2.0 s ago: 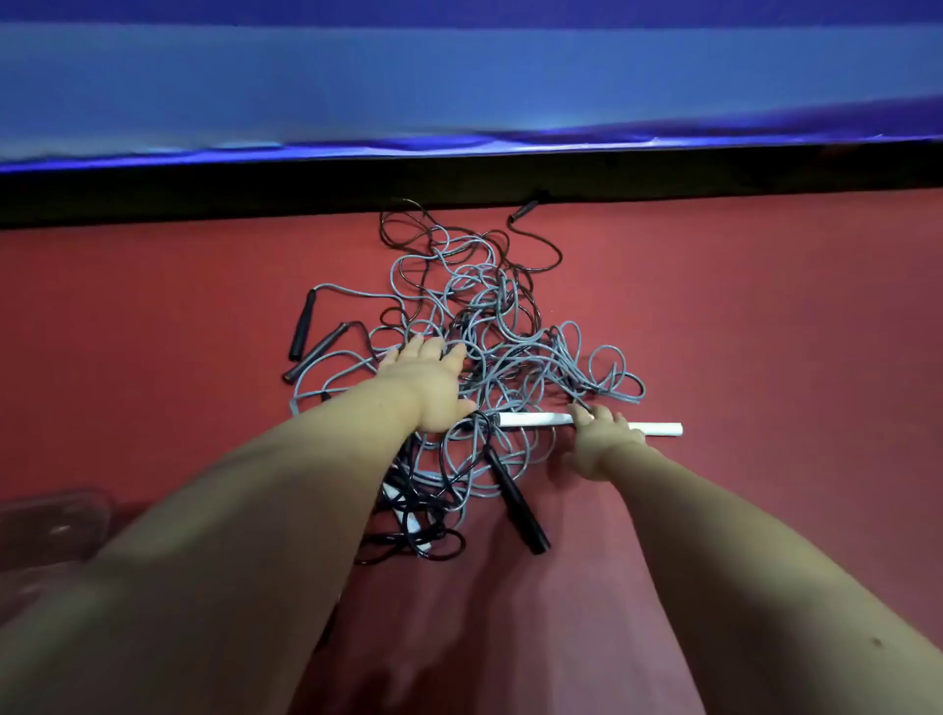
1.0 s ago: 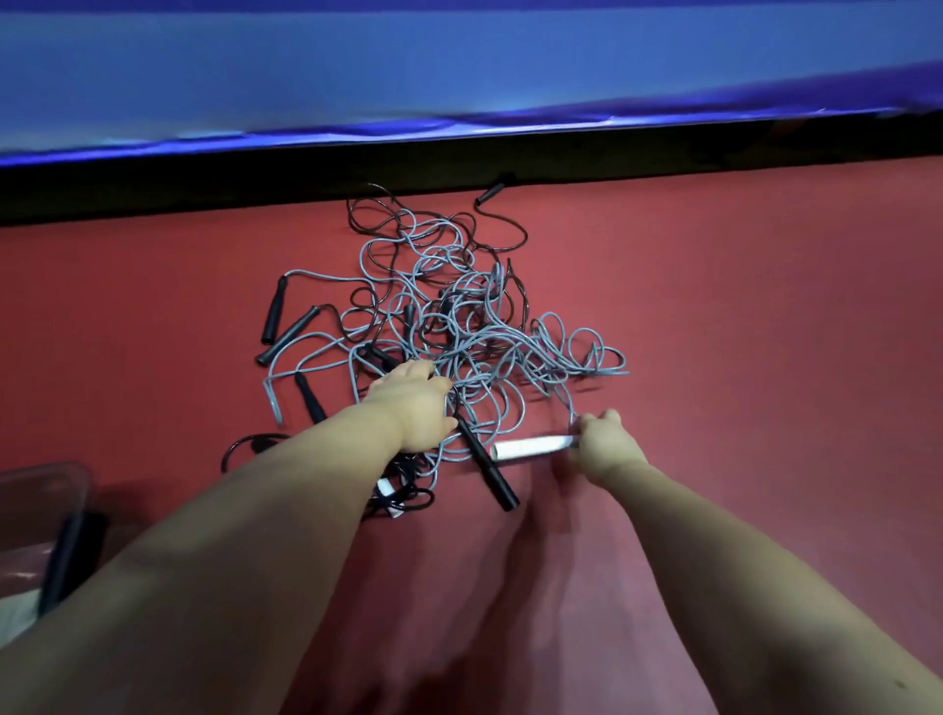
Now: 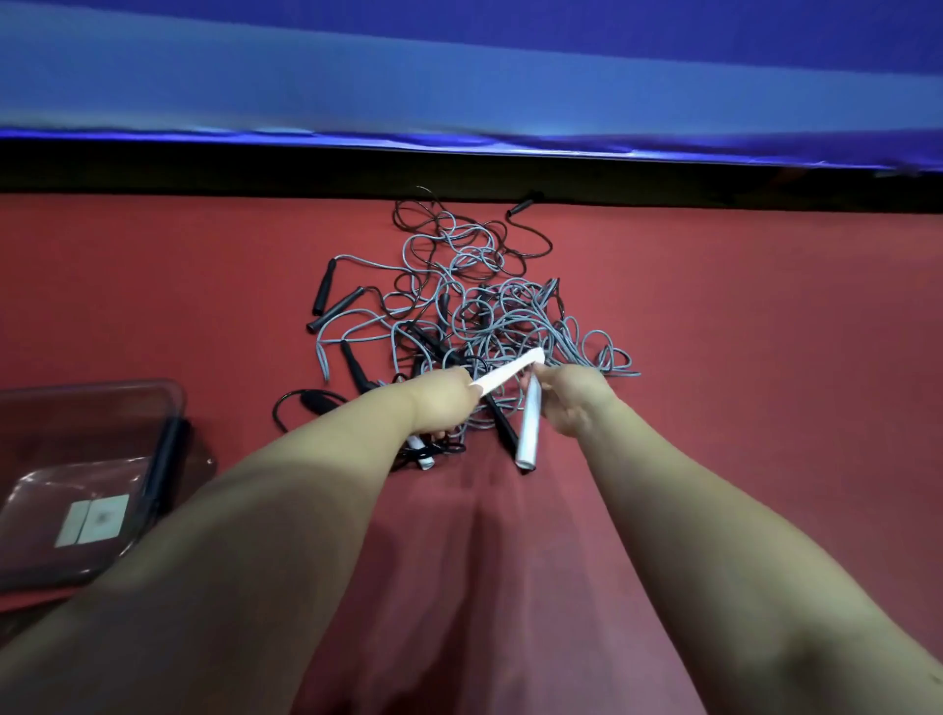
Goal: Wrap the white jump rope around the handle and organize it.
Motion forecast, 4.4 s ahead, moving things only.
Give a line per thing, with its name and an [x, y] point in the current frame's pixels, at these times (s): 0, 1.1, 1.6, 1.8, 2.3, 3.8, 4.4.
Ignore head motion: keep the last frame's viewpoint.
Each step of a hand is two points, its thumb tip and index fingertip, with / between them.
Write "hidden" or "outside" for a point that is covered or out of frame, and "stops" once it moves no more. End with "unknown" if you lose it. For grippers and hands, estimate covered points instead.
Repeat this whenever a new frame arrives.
gray jump rope with white handles: [519, 376] [491, 350] [493, 318] [374, 261] [473, 273] [200, 189] [335, 65]
left hand: [475, 384]/[468, 405] [464, 405]/[470, 393] [479, 413]/[458, 399] [392, 329]/[381, 330] [532, 322]/[525, 306] [312, 203]/[331, 220] [450, 111]/[443, 114]
right hand: [530, 369]/[532, 361] [546, 311]/[547, 344] [570, 359]/[570, 367] [632, 159]/[623, 190] [489, 142]/[490, 129] outside [518, 258]/[542, 192]

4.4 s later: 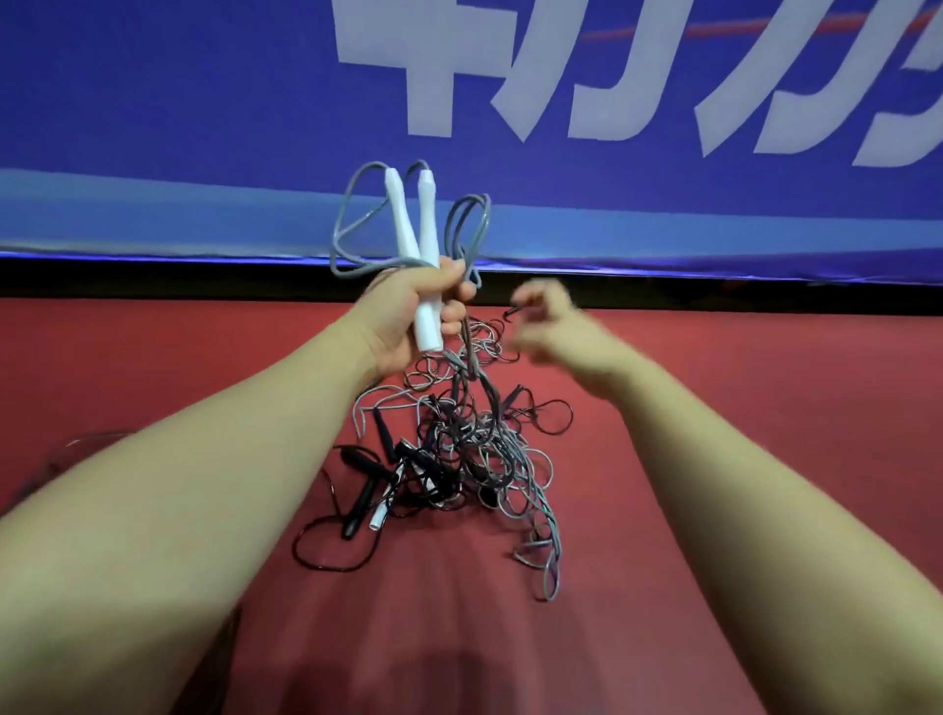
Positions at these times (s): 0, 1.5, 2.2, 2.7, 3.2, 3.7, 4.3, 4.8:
gray jump rope with white handles: [420, 254] [339, 253] [426, 320] [458, 391] [485, 406] [475, 411] [417, 340] [385, 350]
left hand: [464, 268]/[462, 270] [382, 240]/[364, 259] [464, 383]/[458, 382] [413, 414]/[414, 399] [498, 448]/[476, 440] [488, 429]/[486, 461] [438, 355]/[441, 383] [414, 355]/[421, 370]
right hand: [497, 330]/[509, 299] [547, 230]/[544, 229] [634, 365]/[626, 376] [528, 336]/[505, 342] [530, 360]/[514, 375] [540, 352]/[521, 325] [509, 381]/[499, 390] [490, 388]/[469, 406]

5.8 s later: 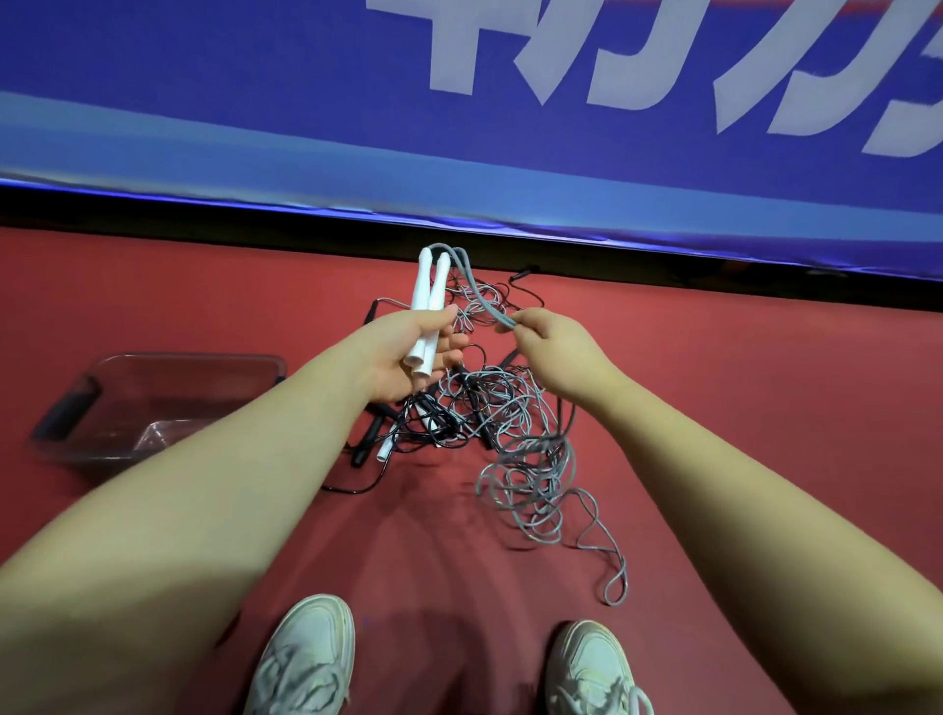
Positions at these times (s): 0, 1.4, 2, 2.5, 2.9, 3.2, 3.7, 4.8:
gray jump rope with white handles: [429, 305] [503, 383] [477, 385] [477, 389] [463, 385] [461, 411] [487, 435] [483, 408]
left hand: [460, 314]/[459, 328] [470, 334]/[499, 341] [444, 322]/[475, 307] [446, 340]/[466, 335] [411, 333]/[436, 328] [413, 399]/[426, 383] [451, 449]/[468, 414] [473, 426]/[456, 402]
right hand: [520, 321]/[497, 325] [499, 412]/[527, 403] [460, 422]/[471, 387] [471, 414]/[485, 423] [472, 423]/[484, 428] [487, 429]/[514, 435] [489, 429]/[514, 442] [502, 403]/[505, 380]

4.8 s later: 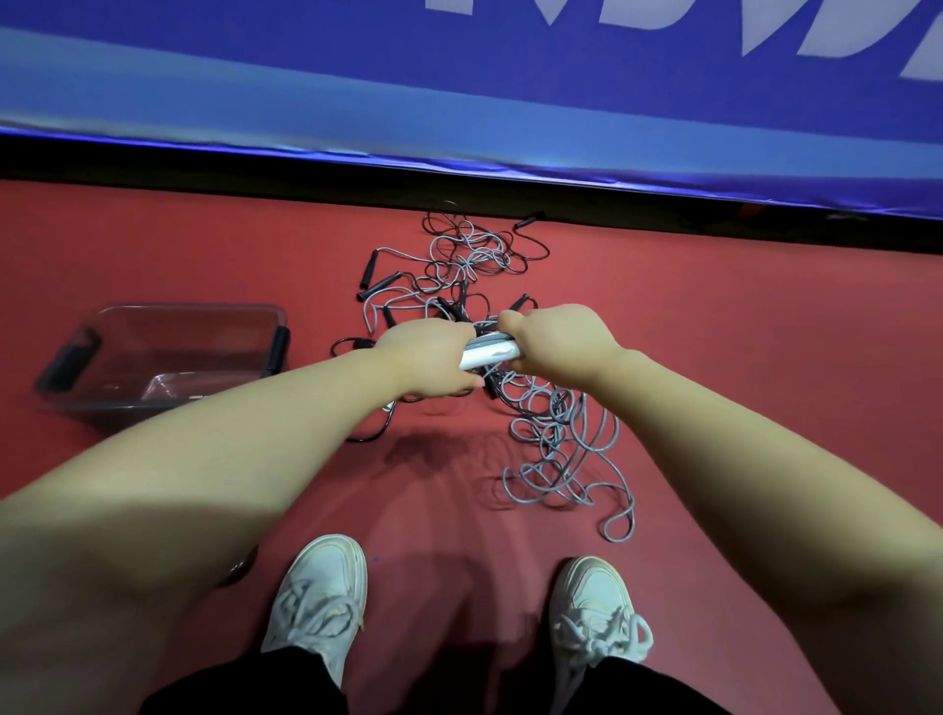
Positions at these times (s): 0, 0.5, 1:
left hand: [477, 370]/[460, 346] [438, 343]/[445, 327] [459, 355]/[452, 336]
right hand: [507, 346]/[511, 323] [501, 337]/[505, 319] [520, 326]/[512, 318]

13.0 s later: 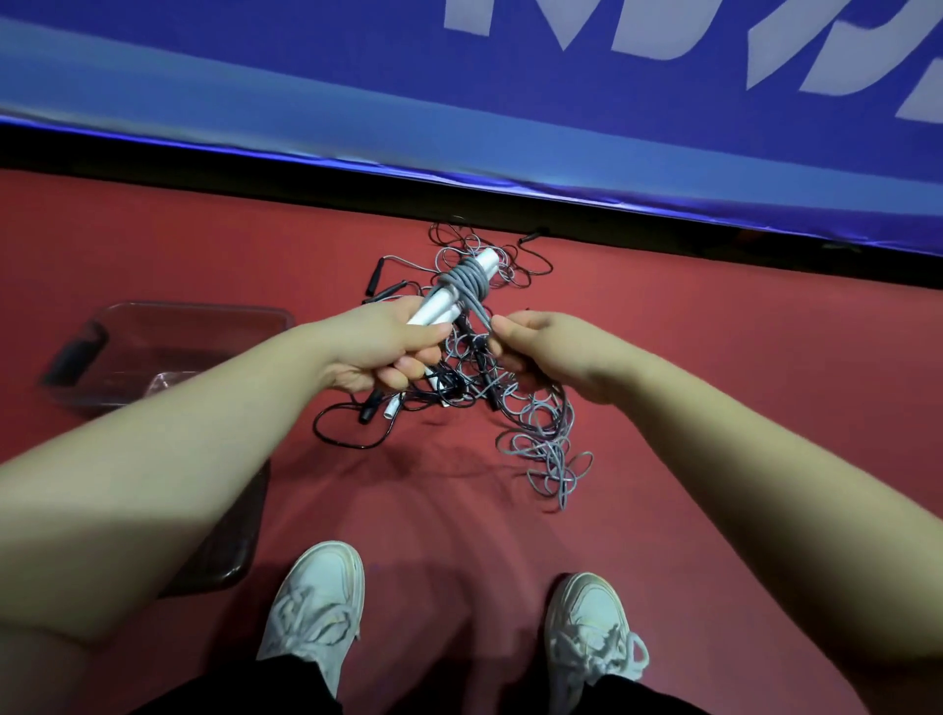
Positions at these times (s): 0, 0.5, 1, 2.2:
gray jump rope with white handles: [454, 292] [460, 270] [517, 397] [443, 257]
right hand: [488, 319]/[500, 352] [497, 328]/[500, 360] [535, 388]/[542, 390] [483, 321]/[498, 357]

